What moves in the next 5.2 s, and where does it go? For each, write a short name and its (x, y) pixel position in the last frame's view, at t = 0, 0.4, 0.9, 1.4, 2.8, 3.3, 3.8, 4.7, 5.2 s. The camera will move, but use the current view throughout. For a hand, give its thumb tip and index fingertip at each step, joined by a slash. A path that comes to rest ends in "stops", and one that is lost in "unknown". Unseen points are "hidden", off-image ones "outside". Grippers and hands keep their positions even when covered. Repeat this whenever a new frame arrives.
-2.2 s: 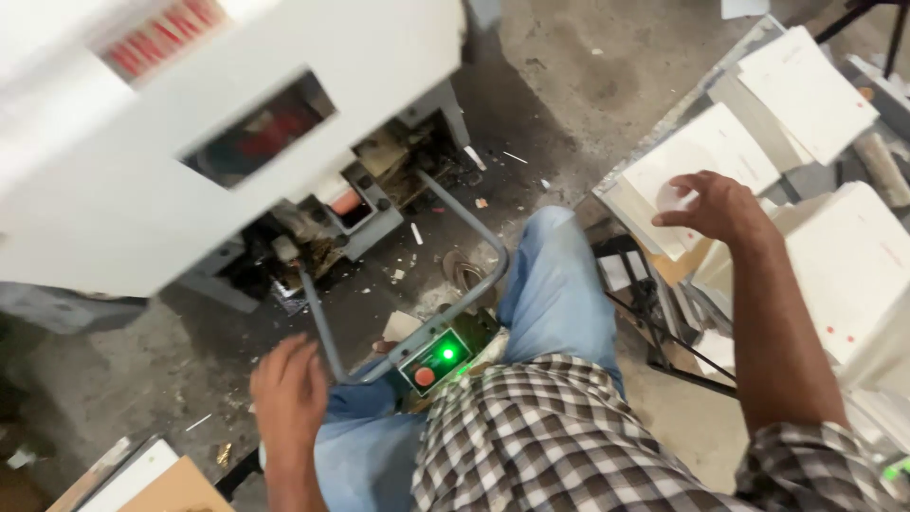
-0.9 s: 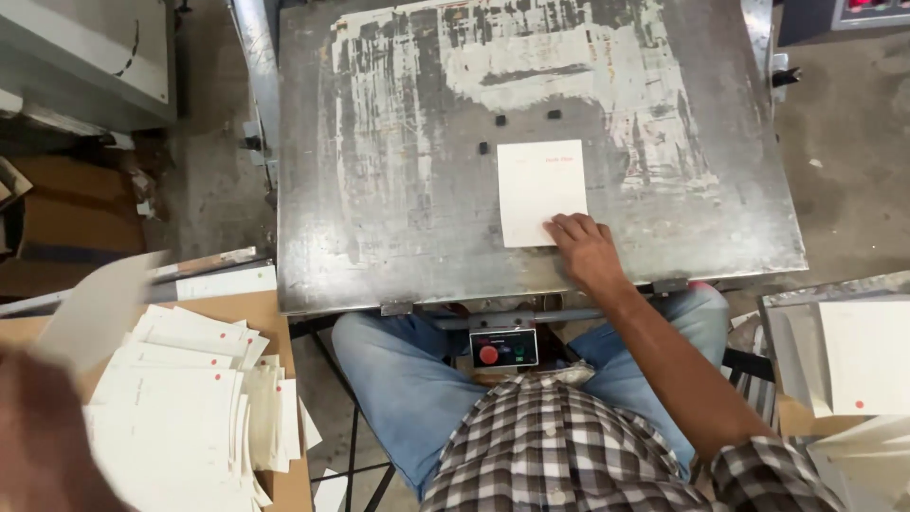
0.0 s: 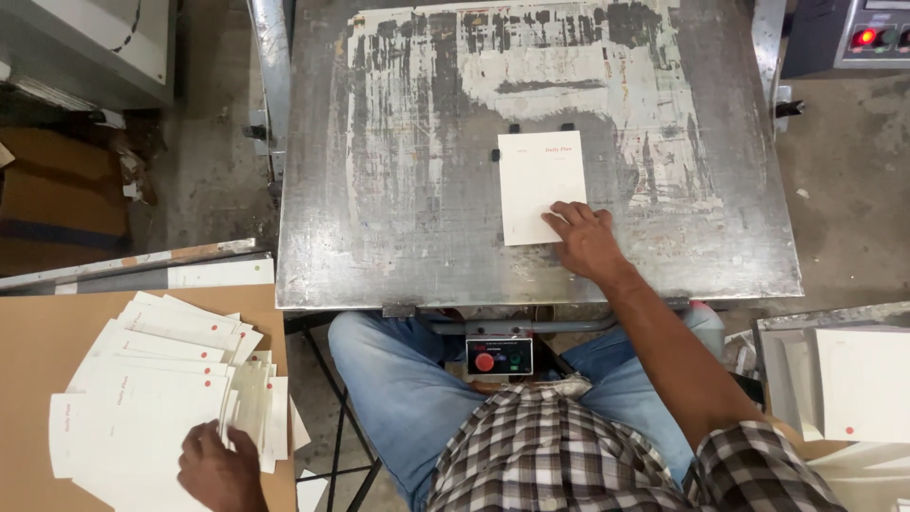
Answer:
white printed paper sheet: (542, 186) (542, 191) (559, 73) hidden (543, 141) (507, 212) (39, 402) (131, 441) (161, 445)
white printed paper sheet: (867, 384) (867, 384) (867, 384) (872, 356) hidden (618, 201) (543, 187) stops
left hand: (227, 429)/(216, 430) (280, 405)/(270, 396) (325, 349)/(321, 338) (348, 338)/(349, 327) (540, 210)/(531, 175) (444, 214)/(448, 214) (36, 451)/(36, 465) (200, 439)/(202, 446) (261, 396)/(252, 390)
right hand: (561, 243)/(550, 216) (545, 250)/(546, 207) (633, 235)/(646, 213) (780, 372)/(830, 363) outside/(909, 397) (645, 261)/(632, 232) (564, 242)/(547, 218) (562, 237)/(544, 215) (523, 208)/(542, 176)

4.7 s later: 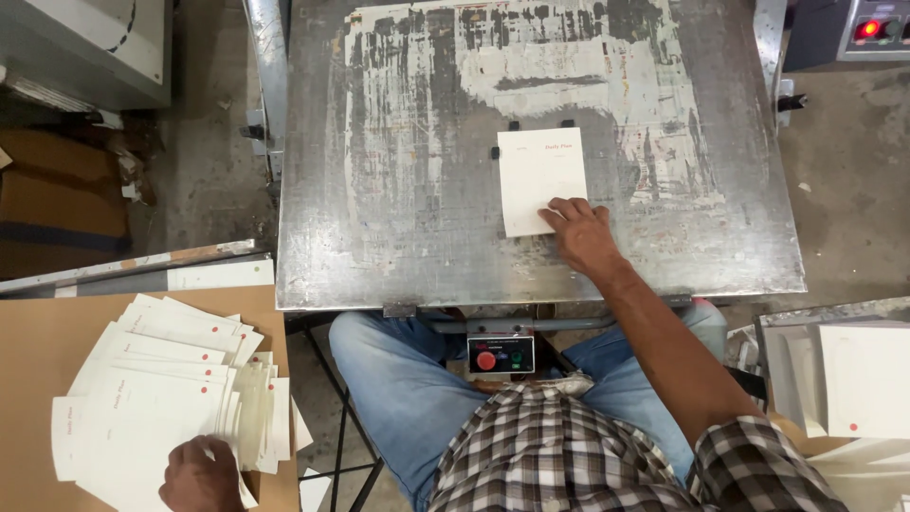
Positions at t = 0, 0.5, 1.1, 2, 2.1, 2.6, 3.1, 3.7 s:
white printed paper sheet: (139, 441) (171, 442) stops
white printed paper sheet: (542, 181) (543, 182) hidden hidden hidden (549, 82) (547, 166) (88, 352)
white printed paper sheet: (869, 381) (869, 381) (869, 381) (894, 352) (890, 350) outside outside (555, 194)
left hand: (206, 438)/(209, 446) (267, 394)/(258, 389) (350, 341)/(348, 334) (364, 334)/(367, 325) (379, 329)/(381, 319) (532, 183)/(536, 174) (525, 216)/(528, 212) (48, 430)/(59, 430)
right hand: (564, 232)/(546, 210) (525, 203)/(543, 171) (739, 293)/(762, 280) (802, 372)/(833, 351) (804, 371)/(832, 351) (901, 384)/(892, 369) outside (577, 251)/(559, 225)

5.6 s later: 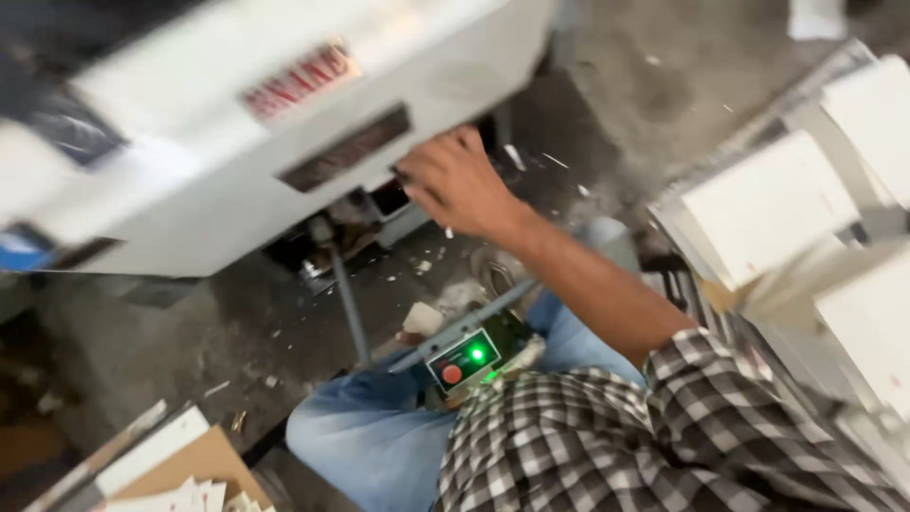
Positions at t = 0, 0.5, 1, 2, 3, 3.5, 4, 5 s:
white printed paper sheet: hidden hidden hidden (378, 192) outside outside outside outside
white printed paper sheet: (768, 203) (767, 187) (759, 188) (759, 129) (374, 197) (378, 200) (380, 202) hidden
white printed paper sheet: hidden hidden hidden (729, 226) (729, 226) (729, 226) (729, 226) (750, 183)
right hand: (415, 190)/(407, 161) (681, 238)/(723, 205) (695, 240)/(713, 208) (773, 175)/(761, 174) (445, 224)/(419, 215) (436, 241)/(418, 217) (397, 223)/(399, 187) (682, 238)/(715, 209)

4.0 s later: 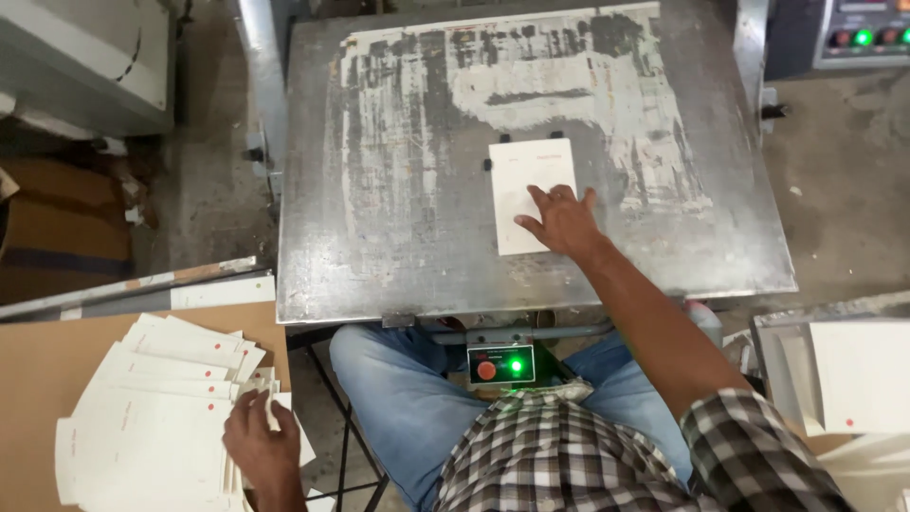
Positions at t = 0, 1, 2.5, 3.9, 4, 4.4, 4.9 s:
white printed paper sheet: (533, 195) hidden (556, 187) (135, 453) (134, 454) (201, 447) (201, 447)
white printed paper sheet: (863, 377) (897, 348) outside (532, 187) (531, 189) (533, 196) (544, 115)
left hand: (273, 404)/(263, 394) (368, 351)/(370, 340) (521, 243)/(526, 235) (221, 447)/(209, 451) (228, 445)/(215, 446) (278, 416)/(266, 406) (349, 374)/(346, 360)
right hand: (519, 219)/(535, 189) (784, 366)/(832, 355) outside (560, 235)/(541, 218) (557, 237)/(540, 218) (528, 235)/(538, 201) (548, 174)/(564, 138)

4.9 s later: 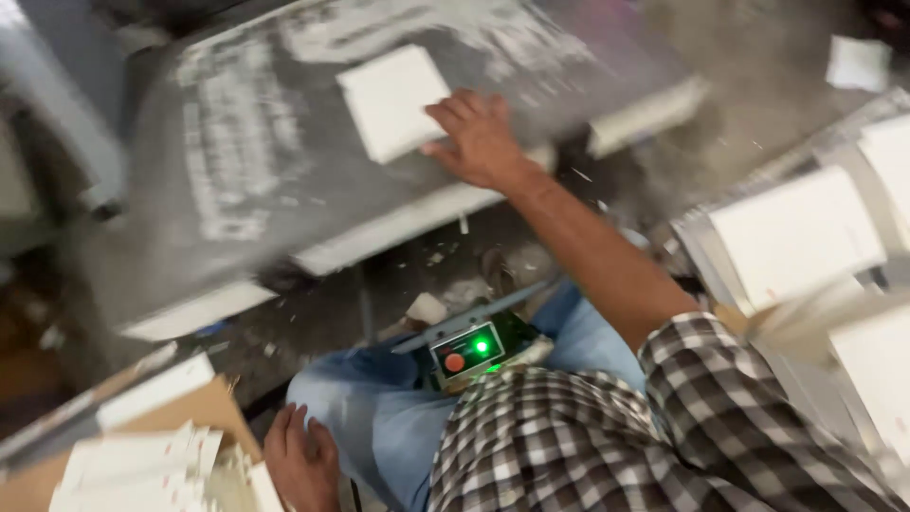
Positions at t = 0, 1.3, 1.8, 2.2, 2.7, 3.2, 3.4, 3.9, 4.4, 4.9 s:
white printed paper sheet: (397, 102) hidden (385, 89) (426, 169) (62, 329) outside outside outside outside outside
white printed paper sheet: (796, 236) (787, 221) (670, 210) (577, 201) (459, 189) (414, 178) (414, 178) (419, 185) (406, 169) hidden
left hand: (311, 421)/(302, 409) (353, 368)/(351, 353) (415, 178)/(411, 165) (435, 226)/(436, 220) (20, 411)/(15, 415) outside outside (234, 511)/outside (287, 445)/(272, 434) (329, 396)/(325, 385)
right hand: (431, 156)/(435, 115) (732, 265)/(743, 242) unknown

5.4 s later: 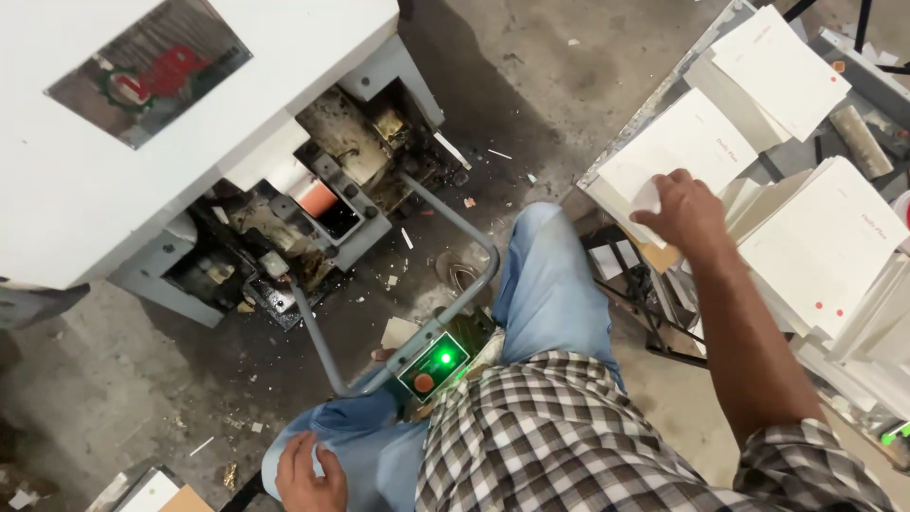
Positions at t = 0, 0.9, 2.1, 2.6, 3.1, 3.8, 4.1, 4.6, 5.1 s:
white printed paper sheet: hidden (195, 101) outside outside outside outside hidden hidden hidden
white printed paper sheet: (680, 152) (703, 141) (361, 211) (337, 215) (342, 224) (285, 174) hidden hidden hidden
white printed paper sheet: hidden hidden (685, 179) (685, 179) (685, 179) (685, 179) (685, 179) (672, 157) (682, 159)
left hand: (319, 445)/(312, 434) (306, 270)/(298, 259) outside outside outside outside unknown
right hand: (631, 221)/(658, 185) (686, 195)/(678, 182) (418, 243)/(390, 232) (392, 240)/(370, 232) (381, 271)/(363, 233) (319, 208)/(309, 167) (458, 219)/(456, 204) (623, 228)/(653, 192) (641, 222)/(656, 186)

